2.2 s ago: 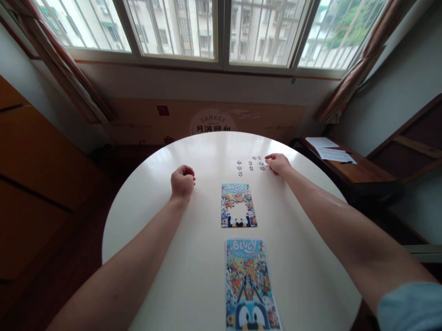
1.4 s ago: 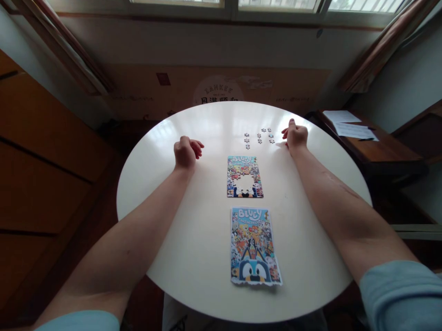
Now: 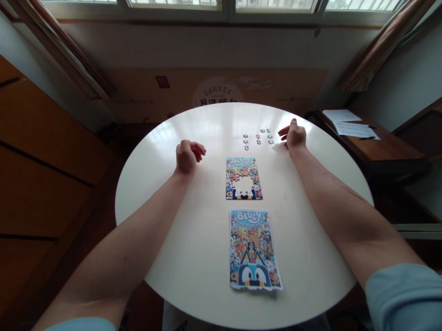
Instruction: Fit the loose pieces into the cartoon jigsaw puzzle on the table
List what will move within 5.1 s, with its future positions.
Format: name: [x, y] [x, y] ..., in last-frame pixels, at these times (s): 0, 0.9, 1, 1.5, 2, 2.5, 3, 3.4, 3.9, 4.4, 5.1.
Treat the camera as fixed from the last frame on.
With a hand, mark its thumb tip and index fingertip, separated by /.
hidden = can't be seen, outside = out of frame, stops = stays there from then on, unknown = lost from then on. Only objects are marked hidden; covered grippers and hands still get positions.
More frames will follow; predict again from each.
left hand: [190, 138]/[202, 153] [191, 141]/[200, 154] [190, 142]/[200, 154] [184, 143]/[194, 147] [190, 143]/[198, 148] stops
right hand: [295, 114]/[280, 133] [292, 118]/[279, 134] [291, 120]/[278, 134] [285, 125]/[275, 135] [270, 136]/[269, 136] [270, 136]/[269, 136] [275, 131]/[272, 132] [271, 132]/[266, 129] [266, 134]/[260, 132] [275, 131]/[268, 128] [275, 138]/[267, 137]

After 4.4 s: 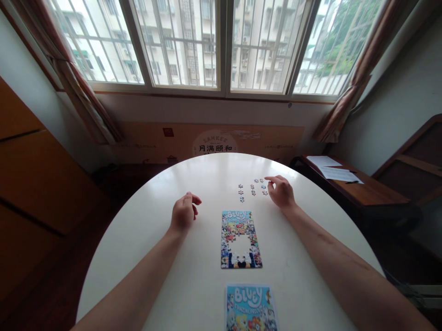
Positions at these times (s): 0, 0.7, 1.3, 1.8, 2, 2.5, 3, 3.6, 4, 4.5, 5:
light blue jigsaw piece: [263, 187] [263, 187] [263, 187] [263, 187] [263, 187] [263, 187] [263, 187] [263, 187] [265, 187] [268, 188] [242, 237]
left hand: [191, 193]/[200, 203] [190, 193]/[199, 203] [190, 193]/[199, 203] [194, 193]/[203, 203] [194, 193]/[203, 203] [201, 196]/[208, 207] [198, 195]/[205, 206] [198, 193]/[202, 204] [197, 193]/[202, 205] [201, 194]/[205, 206] [238, 225]/[235, 227]
right hand: [271, 183]/[265, 179] [272, 188]/[264, 187] [272, 185]/[268, 184] [270, 185]/[271, 184] [271, 184]/[271, 184] [270, 184]/[271, 185] [272, 182]/[271, 184] [274, 184]/[270, 180] [265, 187]/[267, 186] [268, 186]/[271, 185] [243, 232]/[242, 229]

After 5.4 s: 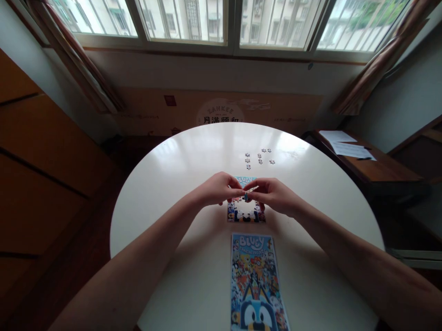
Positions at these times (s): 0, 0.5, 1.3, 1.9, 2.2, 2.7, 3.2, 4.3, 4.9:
light blue jigsaw piece: [247, 196] [247, 200] [248, 205] [246, 212] stops
left hand: [246, 196]/[242, 198] [247, 198]/[242, 200] [245, 202]/[242, 204] [239, 210]/[242, 211] [239, 211]/[242, 213] [240, 211]/[242, 212] [240, 212]/[242, 212] [226, 190]/[224, 189] [227, 198]/[219, 194]
right hand: [245, 196]/[243, 193] [250, 199]/[249, 199] [253, 203]/[249, 203] [251, 211]/[248, 215] [251, 212]/[246, 218] [257, 213]/[246, 221] [264, 209]/[248, 215] [265, 207]/[254, 214] [264, 215]/[252, 218]

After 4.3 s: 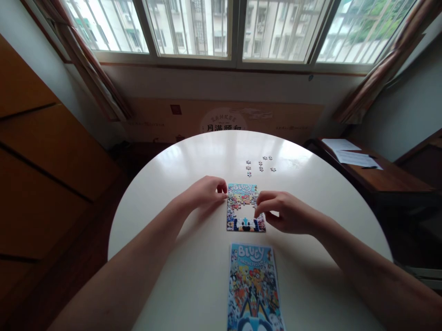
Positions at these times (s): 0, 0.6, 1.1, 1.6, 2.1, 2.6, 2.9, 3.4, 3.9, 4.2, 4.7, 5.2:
multicolored jigsaw piece: [249, 175] [249, 175] [249, 175] [249, 175] [249, 175] [249, 173] [251, 174] [256, 176] [248, 199] [246, 204] [246, 211] [246, 214]
left hand: [227, 197]/[225, 196] [227, 205]/[220, 201] [228, 204]/[219, 199] [226, 185]/[213, 187] [219, 176]/[212, 181] [219, 176]/[215, 182] [220, 177]/[217, 181] [222, 176]/[216, 181] [244, 196]/[241, 197] [242, 206]/[243, 207] [240, 212]/[242, 216] [239, 214]/[242, 217]
right hand: [266, 215]/[254, 222] [265, 224]/[252, 227] [264, 224]/[252, 229] [292, 169]/[286, 166] [263, 178]/[259, 176] [249, 175]/[250, 173] [252, 174]/[252, 171] [256, 177]/[253, 172] [249, 202]/[251, 198] [248, 208]/[248, 205] [252, 210]/[248, 210] [252, 213]/[249, 214]

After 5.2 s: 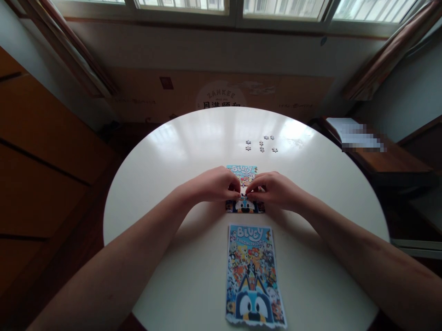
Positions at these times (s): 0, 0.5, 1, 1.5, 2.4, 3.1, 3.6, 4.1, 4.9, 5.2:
left hand: [236, 196]/[239, 200] [239, 199]/[240, 202] [237, 197]/[241, 202] [239, 197]/[240, 199] [224, 201]/[214, 197] [223, 209]/[215, 199] [223, 210]/[215, 200] [223, 157]/[211, 168] [199, 154]/[206, 153] [200, 155]/[205, 153]
right hand: [250, 196]/[247, 197] [251, 197]/[246, 199] [251, 198]/[247, 202] [253, 198]/[246, 202] [263, 210]/[274, 205] [267, 215]/[280, 206] [265, 215]/[278, 205] [268, 193]/[272, 192] [278, 144]/[278, 143] [274, 139]/[272, 137]

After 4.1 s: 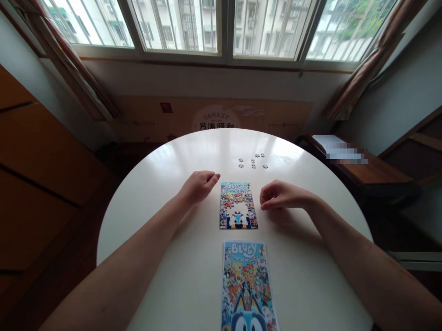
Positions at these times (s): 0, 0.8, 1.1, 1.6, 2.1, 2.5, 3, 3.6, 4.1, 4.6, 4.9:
dark navy jigsaw piece: [257, 155] [257, 155] [257, 155] [257, 155] [256, 156] [256, 157] [248, 167] [245, 212] stops
left hand: [219, 176]/[208, 186] [197, 173]/[203, 172] [197, 174]/[202, 172] [199, 175]/[204, 173] [200, 174]/[204, 174] [200, 174]/[205, 174] [211, 177]/[217, 177] [236, 214]/[239, 216] [235, 215]/[240, 219] stops
right hand: [261, 208]/[265, 207] [269, 162]/[269, 161] [266, 157]/[264, 155] [257, 158]/[260, 155] [257, 158]/[261, 155] [257, 158]/[258, 154] [246, 165]/[246, 164] [248, 212]/[245, 210] stops

